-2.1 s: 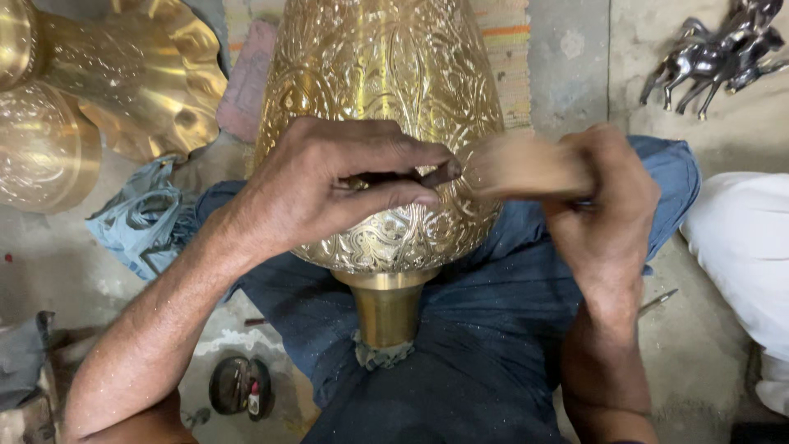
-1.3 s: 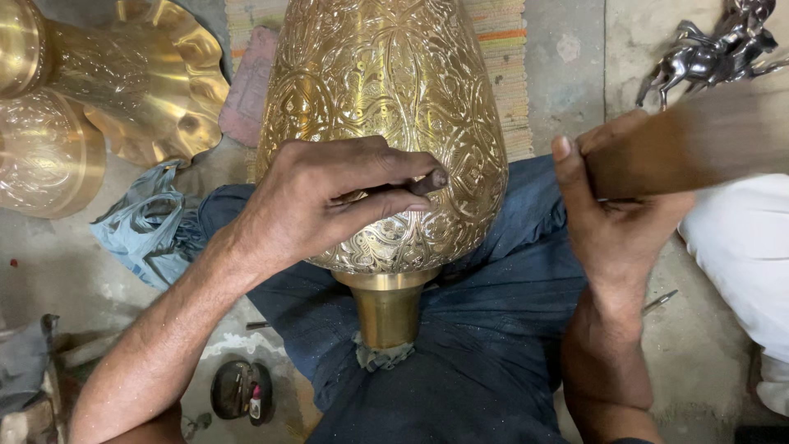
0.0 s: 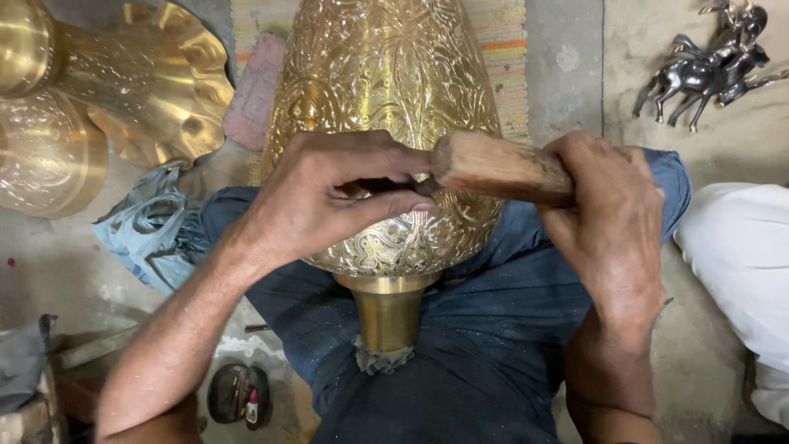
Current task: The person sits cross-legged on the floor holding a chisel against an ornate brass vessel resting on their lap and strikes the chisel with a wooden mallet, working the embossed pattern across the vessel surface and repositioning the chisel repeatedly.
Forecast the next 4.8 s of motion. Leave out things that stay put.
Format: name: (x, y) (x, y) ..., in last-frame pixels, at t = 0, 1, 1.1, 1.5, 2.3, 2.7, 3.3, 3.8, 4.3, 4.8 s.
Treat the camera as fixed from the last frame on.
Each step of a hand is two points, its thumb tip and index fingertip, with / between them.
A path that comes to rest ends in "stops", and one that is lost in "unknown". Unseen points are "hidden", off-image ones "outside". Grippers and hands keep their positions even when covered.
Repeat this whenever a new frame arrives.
flat wooden mallet stick: (524, 173) (536, 132) (529, 129) (554, 121) (544, 115) (559, 113) (523, 424) (538, 417) (558, 408) (583, 396)
small metal chisel: (425, 186) (252, 147) (253, 151) (264, 152) (261, 149) (248, 153) (226, 176) (243, 208) (276, 241) (257, 241)
left hand: (410, 200)/(417, 168) (257, 95)/(276, 104) (254, 107)/(272, 107) (288, 108)/(295, 104) (257, 99)/(281, 100) (251, 106)/(267, 110) (231, 151)/(240, 153) (258, 191)/(253, 184) (297, 234)/(290, 228) (269, 211)/(264, 205)
right hand: (548, 195)/(556, 168) (516, 51)/(496, 93) (500, 61)/(485, 90) (527, 58)/(508, 95) (512, 62)/(490, 80) (520, 70)/(493, 80) (755, 357)/(745, 309) outside outside outside/(754, 355)

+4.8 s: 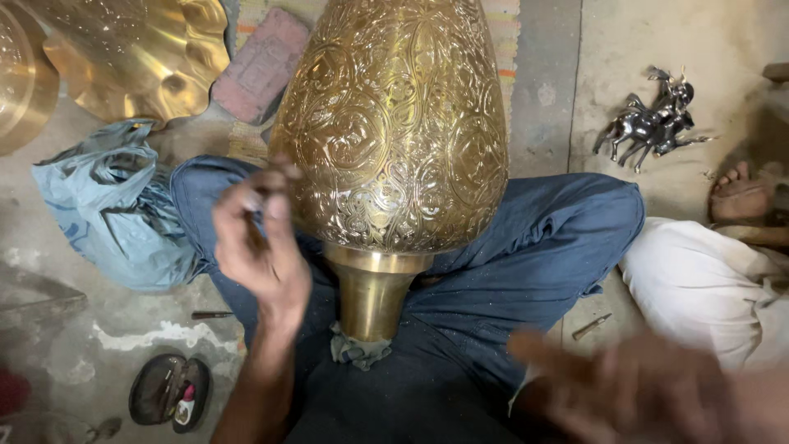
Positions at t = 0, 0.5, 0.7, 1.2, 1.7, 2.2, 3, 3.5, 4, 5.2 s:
flat wooden mallet stick: (573, 368) (525, 165) (540, 166) (553, 166) (676, 144) (508, 115) (505, 138) (509, 144) (512, 144) (509, 138)
small metal chisel: (253, 203) (252, 118) (257, 123) (269, 134) (244, 192) (390, 196) hidden hidden hidden (334, 198)
left hand: (273, 174)/(266, 168) (258, 64)/(280, 69) (263, 74)/(287, 66) (279, 96)/(305, 88) (273, 181)/(251, 165) (396, 209)/(378, 191) (390, 221)/(372, 194) (389, 221)/(372, 202) (394, 224)/(374, 206) (356, 210)/(331, 194)
right hand: (700, 408)/(718, 324) (545, 81)/(496, 78) (546, 93)/(503, 129) (548, 118)/(515, 141) (589, 152)/(591, 159) (514, 144)/(522, 94) (518, 130)/(510, 90) (543, 135)/(537, 99) (543, 139)/(530, 99) (543, 138)/(527, 89)

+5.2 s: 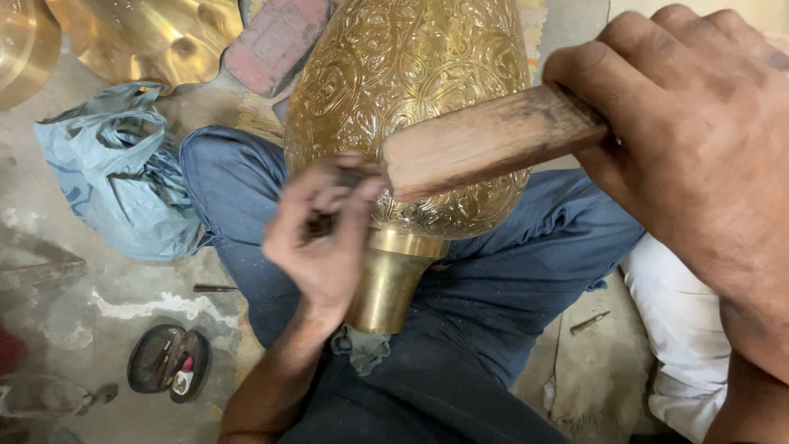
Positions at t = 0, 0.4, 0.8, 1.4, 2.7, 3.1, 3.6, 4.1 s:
flat wooden mallet stick: (536, 127) (514, 134) (528, 130) (546, 119) (537, 141) (526, 151) (528, 125) (540, 110)
small metal chisel: (350, 178) hidden hidden hidden hidden hidden hidden (416, 181)
left hand: (371, 191)/(348, 174) (418, 203)/(397, 175) (410, 206)/(398, 179) (413, 202)/(398, 182) (406, 207)/(391, 186) (403, 209)/(382, 187) (413, 198)/(401, 169) (420, 196)/(406, 172)
right hand: (570, 129)/(562, 77) (556, 138)/(544, 79) (573, 124)/(565, 71) (578, 125)/(580, 83) (581, 135)/(575, 97) (574, 139)/(577, 106) (564, 133)/(552, 68) (568, 129)/(577, 84)

